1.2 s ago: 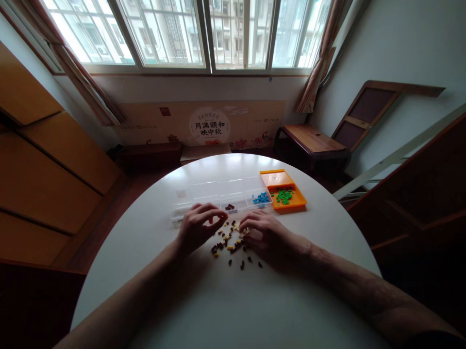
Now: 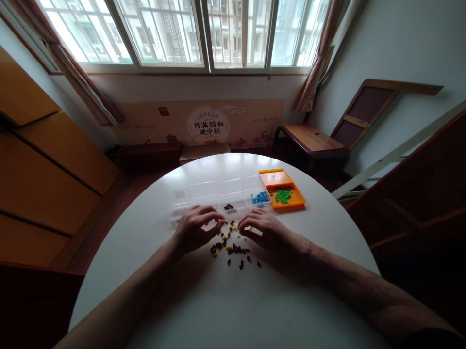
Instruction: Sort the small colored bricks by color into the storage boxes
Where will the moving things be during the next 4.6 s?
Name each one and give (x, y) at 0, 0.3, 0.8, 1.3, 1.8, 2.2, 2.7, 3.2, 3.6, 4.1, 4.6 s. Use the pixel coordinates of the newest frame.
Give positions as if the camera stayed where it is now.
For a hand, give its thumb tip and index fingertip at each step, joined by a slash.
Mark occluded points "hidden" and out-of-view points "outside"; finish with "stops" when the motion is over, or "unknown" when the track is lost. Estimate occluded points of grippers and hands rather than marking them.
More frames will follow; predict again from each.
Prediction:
small yellow brick: (239, 231) (241, 230) (241, 231) (214, 211) hidden hidden hidden hidden hidden hidden hidden
small yellow brick: (229, 249) (229, 249) (229, 249) (229, 249) (229, 249) (229, 249) (225, 231) (210, 209) hidden hidden hidden
small yellow brick: hidden hidden hidden hidden hidden hidden hidden hidden (220, 231) (218, 221) (213, 211)
left hand: (224, 221)/(223, 223) (237, 231)/(237, 232) (239, 233)/(239, 234) (214, 212)/(214, 215) (211, 214)/(210, 216) (225, 245)/(226, 247) (221, 231)/(223, 235) (209, 210)/(208, 211) (220, 231)/(219, 231) (215, 221)/(215, 224) (212, 213)/(212, 215)
right hand: (242, 234)/(242, 236) (243, 231)/(246, 229) (242, 235)/(247, 232) (243, 229)/(248, 227) (247, 229)/(248, 229) (247, 228)/(248, 230) (247, 228)/(248, 230) stops

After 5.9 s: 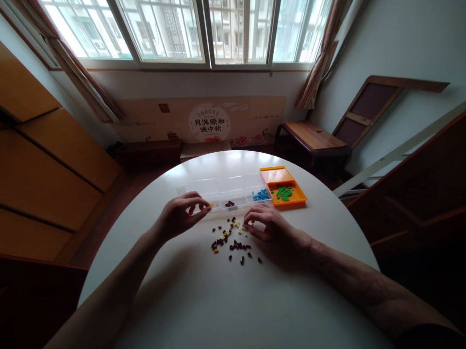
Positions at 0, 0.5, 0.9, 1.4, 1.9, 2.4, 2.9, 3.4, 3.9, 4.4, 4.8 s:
small yellow brick: (216, 251) (216, 251) (218, 235) (209, 206) hidden hidden hidden hidden hidden hidden hidden
small yellow brick: hidden hidden hidden (224, 238) (224, 238) (224, 236) (224, 233) (211, 204) hidden hidden hidden
small yellow brick: hidden hidden hidden hidden hidden hidden hidden hidden (230, 225) (231, 225) (210, 204)
left hand: (209, 209)/(209, 211) (216, 254)/(217, 255) (217, 236)/(216, 238) (207, 207)/(205, 209) (222, 237)/(223, 238) (221, 237)/(223, 239) (223, 233)/(222, 238) (210, 204)/(210, 206) (227, 226)/(226, 228) (229, 225)/(228, 227) (207, 204)/(208, 205)

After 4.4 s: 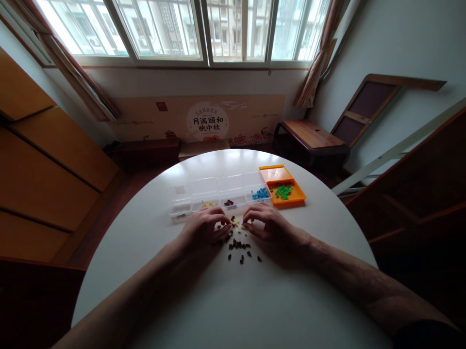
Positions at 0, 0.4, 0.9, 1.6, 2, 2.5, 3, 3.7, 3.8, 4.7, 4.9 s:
small yellow brick: (231, 224) (210, 203) hidden hidden hidden hidden hidden hidden hidden hidden hidden
small brown brick: (259, 258) (259, 258) (259, 258) (259, 258) (259, 258) (259, 258) (259, 258) (259, 258) (259, 258) (246, 213) (238, 199)
left hand: (229, 224)/(228, 227) (207, 203)/(208, 204) (227, 228)/(227, 227) (222, 228)/(221, 232) (221, 218)/(222, 220) (223, 208)/(223, 203) (239, 227)/(239, 223) (223, 206)/(224, 205) (224, 205)/(224, 205) (225, 225)/(226, 224) (224, 228)/(224, 228)
right hand: (246, 226)/(246, 228) (247, 227)/(248, 229) (243, 230)/(236, 222) (242, 230)/(239, 232) (243, 231)/(242, 234) (243, 222)/(245, 226) (242, 226)/(245, 221) (255, 252)/(259, 243) (259, 260)/(261, 248) (245, 216)/(247, 217) (238, 201)/(240, 203)

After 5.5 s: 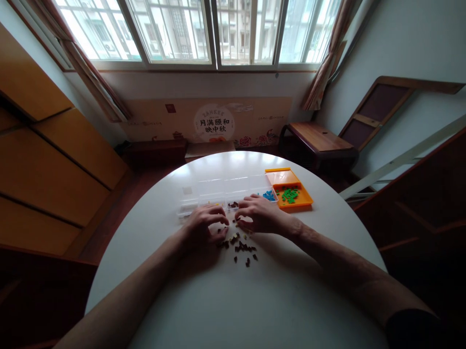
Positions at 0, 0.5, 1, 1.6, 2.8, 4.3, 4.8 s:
small brown brick: (237, 218) (238, 210) (237, 208) (234, 211) hidden hidden hidden
small brown brick: (226, 229) (227, 227) (230, 214) (231, 211) hidden hidden hidden
small brown brick: (220, 230) (220, 230) (220, 230) (220, 230) (234, 216) hidden hidden
left hand: (227, 228)/(227, 229) (226, 227)/(227, 229) (230, 217)/(230, 217) (229, 214)/(231, 216) (232, 219)/(229, 219) (231, 211)/(233, 213) (230, 208)/(232, 207)
right hand: (241, 221)/(241, 222) (241, 211)/(241, 212) (238, 210)/(239, 207) (236, 212)/(237, 212) (235, 216)/(234, 215) (255, 223)/(250, 225) (253, 225)/(250, 228)

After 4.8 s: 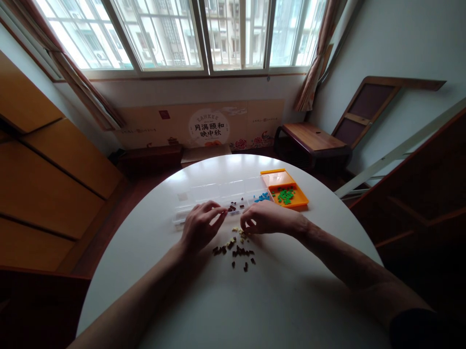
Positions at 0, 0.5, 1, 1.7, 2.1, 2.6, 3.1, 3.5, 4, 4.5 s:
small brown brick: (244, 231) (243, 231) (241, 218) hidden hidden hidden hidden hidden hidden hidden
small brown brick: (224, 251) (224, 251) (230, 243) (229, 222) (230, 220) (241, 202) hidden hidden hidden hidden
small brown brick: hidden hidden hidden hidden hidden (237, 247) (235, 238) (233, 223) (239, 201) hidden
small brown brick: hidden hidden hidden hidden hidden (221, 248) (221, 248) (222, 245) (223, 244) (224, 230)
left hand: (225, 213)/(226, 212) (227, 242)/(227, 237) (231, 248)/(230, 246) (226, 224)/(227, 224) (225, 223)/(227, 222) (219, 244)/(218, 241) (220, 252)/(217, 249) (219, 247)/(218, 246) (221, 246)/(220, 246) (220, 229)/(220, 231)
right hand: (248, 229)/(245, 232) (248, 233)/(246, 235) (246, 220)/(245, 221) (236, 220)/(236, 218) (233, 222)/(233, 223) (243, 203)/(244, 204) (238, 238)/(237, 239) (236, 224)/(236, 226) (241, 205)/(240, 205) (227, 233)/(229, 229)

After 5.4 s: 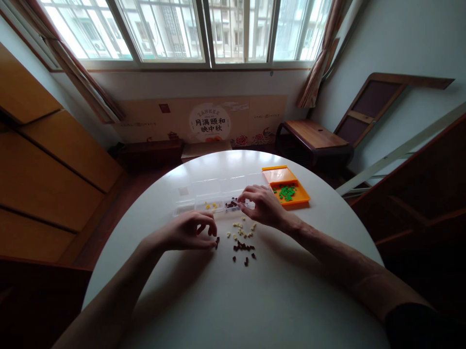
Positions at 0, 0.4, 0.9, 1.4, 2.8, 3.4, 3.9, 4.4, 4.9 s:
small brown brick: (218, 238) (218, 238) (221, 239) (237, 197) hidden hidden hidden hidden hidden
small brown brick: (215, 241) (215, 237) (212, 236) (216, 225) hidden hidden hidden hidden hidden
small brown brick: (216, 246) (216, 246) (216, 246) (216, 246) (217, 248) (227, 218) (233, 210) (242, 198) hidden
small brown brick: hidden hidden hidden (235, 248) (235, 248) (235, 248) (235, 248) (235, 247) (233, 222)
left hand: (213, 244)/(213, 240) (214, 240)/(213, 242) (212, 238)/(208, 240) (214, 227)/(213, 229) (218, 252)/(215, 251) (226, 220)/(224, 221) (229, 225)/(227, 227) (232, 249)/(236, 248) (231, 226)/(232, 227)
right hand: (240, 205)/(240, 206) (230, 238)/(225, 238) (228, 242)/(224, 241) (240, 199)/(238, 201) (255, 209)/(255, 215) (236, 214)/(233, 211) (237, 212)/(236, 211) (243, 199)/(243, 197) (240, 208)/(239, 210)

